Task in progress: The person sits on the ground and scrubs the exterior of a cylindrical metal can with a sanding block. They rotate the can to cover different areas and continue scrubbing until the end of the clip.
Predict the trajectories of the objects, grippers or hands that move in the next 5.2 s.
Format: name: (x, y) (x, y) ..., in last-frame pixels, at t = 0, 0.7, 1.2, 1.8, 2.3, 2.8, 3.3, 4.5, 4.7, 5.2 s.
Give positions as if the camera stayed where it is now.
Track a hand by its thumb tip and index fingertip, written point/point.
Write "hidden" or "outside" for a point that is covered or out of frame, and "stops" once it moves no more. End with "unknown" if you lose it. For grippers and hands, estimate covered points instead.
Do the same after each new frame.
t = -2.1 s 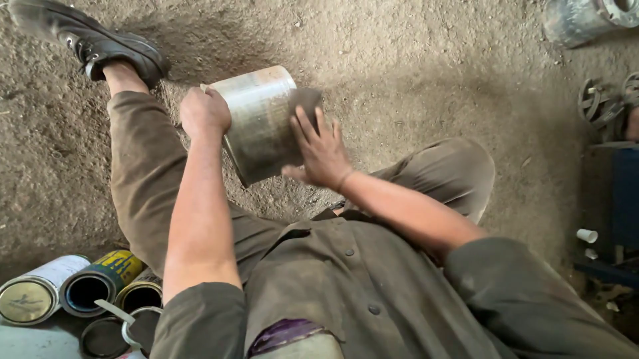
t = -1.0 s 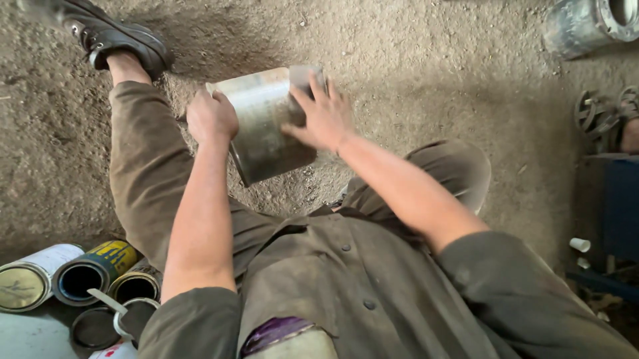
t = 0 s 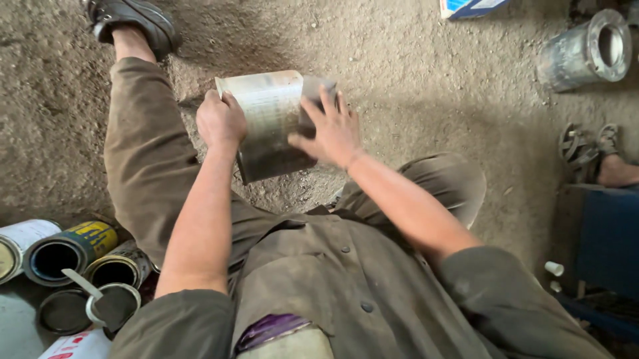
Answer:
shiny metal cylindrical can: (270, 126) (270, 127) (271, 131) (268, 131) (261, 125) (263, 128) (255, 131) (253, 113) (254, 108) (262, 124)
gray sandpaper piece: (318, 94) (313, 89) (309, 96) (302, 90) (297, 139) (349, 83) (349, 75) (308, 112) (306, 120) (326, 102)
left hand: (227, 92)/(223, 103) (230, 94)/(227, 105) (231, 100)/(228, 111) (227, 102)/(223, 113) (222, 100)/(208, 98) (328, 143)/(306, 107) (336, 168)/(326, 144) (197, 109)/(209, 115) (212, 108)/(227, 112) (223, 109)/(230, 116)
right hand: (291, 142)/(305, 99) (285, 117)/(301, 82) (291, 123)/(301, 89) (293, 93)/(291, 83) (302, 146)/(301, 145) (364, 85)/(364, 97) (362, 80)/(362, 86) (311, 109)/(321, 125) (301, 127)/(311, 134) (326, 106)/(332, 114)

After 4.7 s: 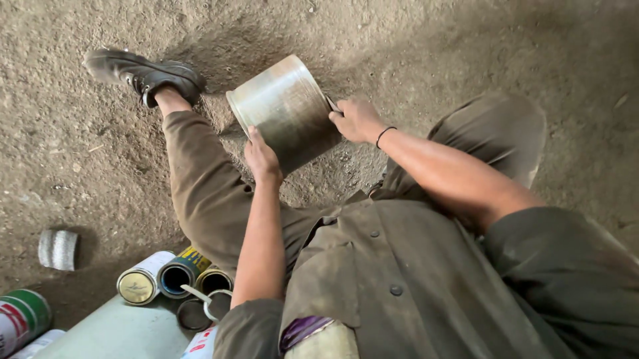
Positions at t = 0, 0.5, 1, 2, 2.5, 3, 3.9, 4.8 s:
shiny metal cylindrical can: (285, 114) (295, 125) (301, 122) (293, 98) (289, 100) stops
gray sandpaper piece: (332, 106) (344, 82) (321, 86) (310, 51) (315, 69) (314, 81) (302, 45) (304, 52)
left hand: (250, 128)/(265, 125) (258, 125)/(268, 128) (254, 118)/(271, 116) (242, 81)/(248, 91) (238, 80)/(235, 89) (236, 77)/(235, 87) (235, 83)/(235, 92) (237, 82)/(235, 92)
right hand: (330, 114)/(343, 118) (345, 86)/(354, 91) (320, 105)/(325, 99) (297, 54)/(304, 48) (304, 78)/(312, 75) (305, 89)/(314, 86) (290, 48)/(295, 45) (293, 53)/(300, 49)

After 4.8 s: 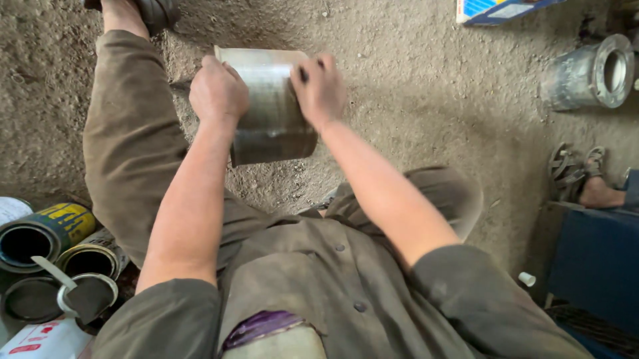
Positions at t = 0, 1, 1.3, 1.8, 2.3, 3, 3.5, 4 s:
gray sandpaper piece: (305, 74) (297, 105) (298, 67) (297, 65) (308, 78) (312, 79) (311, 74) (307, 73)
left hand: (227, 64)/(219, 71) (228, 62)/(220, 69) (229, 73)/(220, 79) (232, 80)/(221, 84) (232, 91)/(222, 96) (233, 94)/(226, 99) (233, 92)/(226, 99) (233, 86)/(226, 95)
right hand: (295, 70)/(302, 69) (290, 112)/(296, 108) (287, 65)/(293, 64) (285, 63)/(290, 64) (300, 73)/(305, 75) (302, 75)/(307, 79) (301, 70)/(305, 73) (297, 67)/(300, 68)

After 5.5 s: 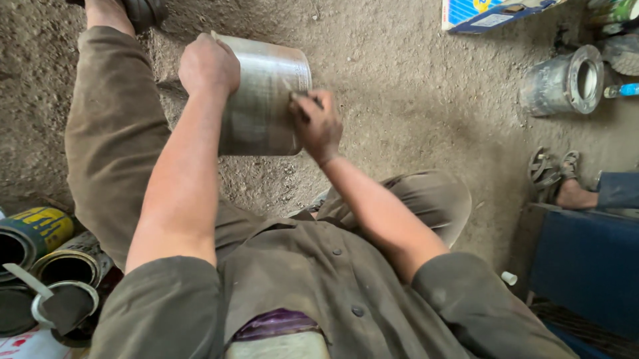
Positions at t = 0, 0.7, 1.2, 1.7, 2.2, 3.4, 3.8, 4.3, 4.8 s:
shiny metal cylindrical can: (262, 97) (262, 103) (261, 98) (262, 98) (261, 99) (261, 103) (262, 106) (262, 112) (265, 124)
gray sandpaper piece: (303, 105) (302, 86) (304, 88) (304, 100) (303, 111) (308, 98) (304, 111) (304, 95) (302, 77)
left hand: (220, 42)/(214, 51) (222, 56)/(214, 65) (221, 47)/(214, 55) (221, 45)/(214, 52) (218, 48)/(212, 56) (221, 58)/(213, 67) (219, 62)/(213, 71) (220, 75)/(213, 83) (226, 107)/(218, 111)
right hand: (290, 105)/(294, 102) (293, 79)/(296, 78) (294, 83)/(297, 80) (295, 103)/(298, 99) (294, 109)/(297, 105) (298, 96)/(299, 95) (295, 103)/(301, 101) (295, 88)/(300, 90) (294, 71)/(296, 73)

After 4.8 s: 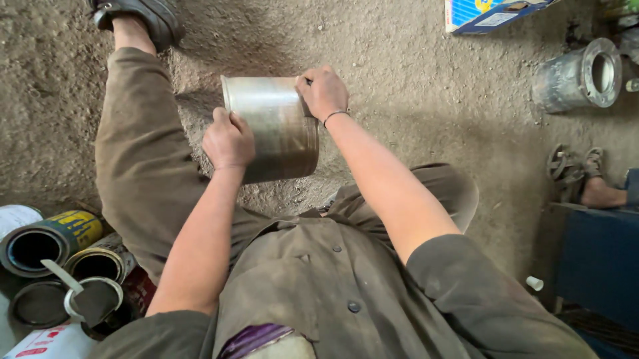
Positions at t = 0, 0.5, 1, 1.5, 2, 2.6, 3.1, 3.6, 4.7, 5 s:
shiny metal cylindrical can: (273, 128) (273, 131) (271, 131) (271, 127) (272, 126) (273, 125) (272, 122) (274, 121) (256, 139) (254, 142)
gray sandpaper piece: (307, 82) (305, 91) (302, 107) (294, 119) (297, 117) (289, 124) (275, 123) (270, 119) (302, 141) (300, 192)
left hand: (236, 113)/(228, 117) (237, 117)/(230, 124) (237, 117)/(232, 127) (237, 114)/(235, 123) (238, 109)/(236, 120) (238, 109)/(240, 122) (235, 104)/(242, 116) (235, 102)/(243, 110) (226, 103)/(221, 111) (234, 113)/(219, 116)
right hand: (298, 77)/(301, 79) (296, 86)/(300, 88) (293, 102)/(299, 104) (287, 125)/(292, 125) (290, 127)/(295, 126) (281, 128)/(288, 131) (275, 125)/(276, 125) (261, 120)/(271, 119) (290, 139)/(296, 136) (287, 181)/(296, 174)

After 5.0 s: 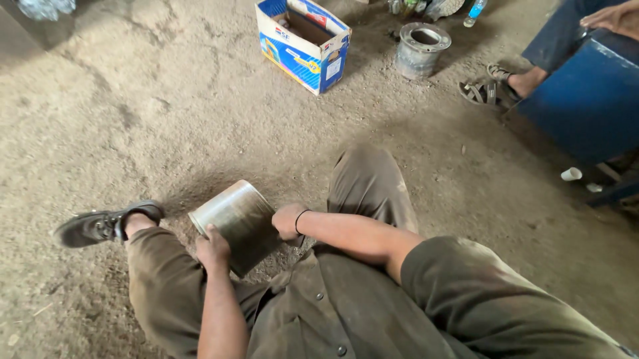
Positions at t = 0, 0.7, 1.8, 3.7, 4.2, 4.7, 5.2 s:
shiny metal cylindrical can: (237, 227) (235, 225) (237, 224) (267, 223) (259, 224) (258, 219) (264, 228)
gray sandpaper piece: (295, 239) (285, 235) (295, 235) (297, 229) (301, 231) (296, 203) (280, 169)
left hand: (209, 216)/(206, 230) (211, 217)/(194, 231) (100, 250)/(107, 246) (112, 314)/(110, 318) (126, 317)/(123, 328) (135, 273)/(128, 291) (278, 198)/(269, 186)
right hand: (279, 237)/(283, 230) (267, 230)/(270, 224) (273, 230)/(269, 222) (285, 224)/(280, 209) (281, 230)/(277, 216) (274, 206)/(278, 207) (264, 157)/(271, 148)

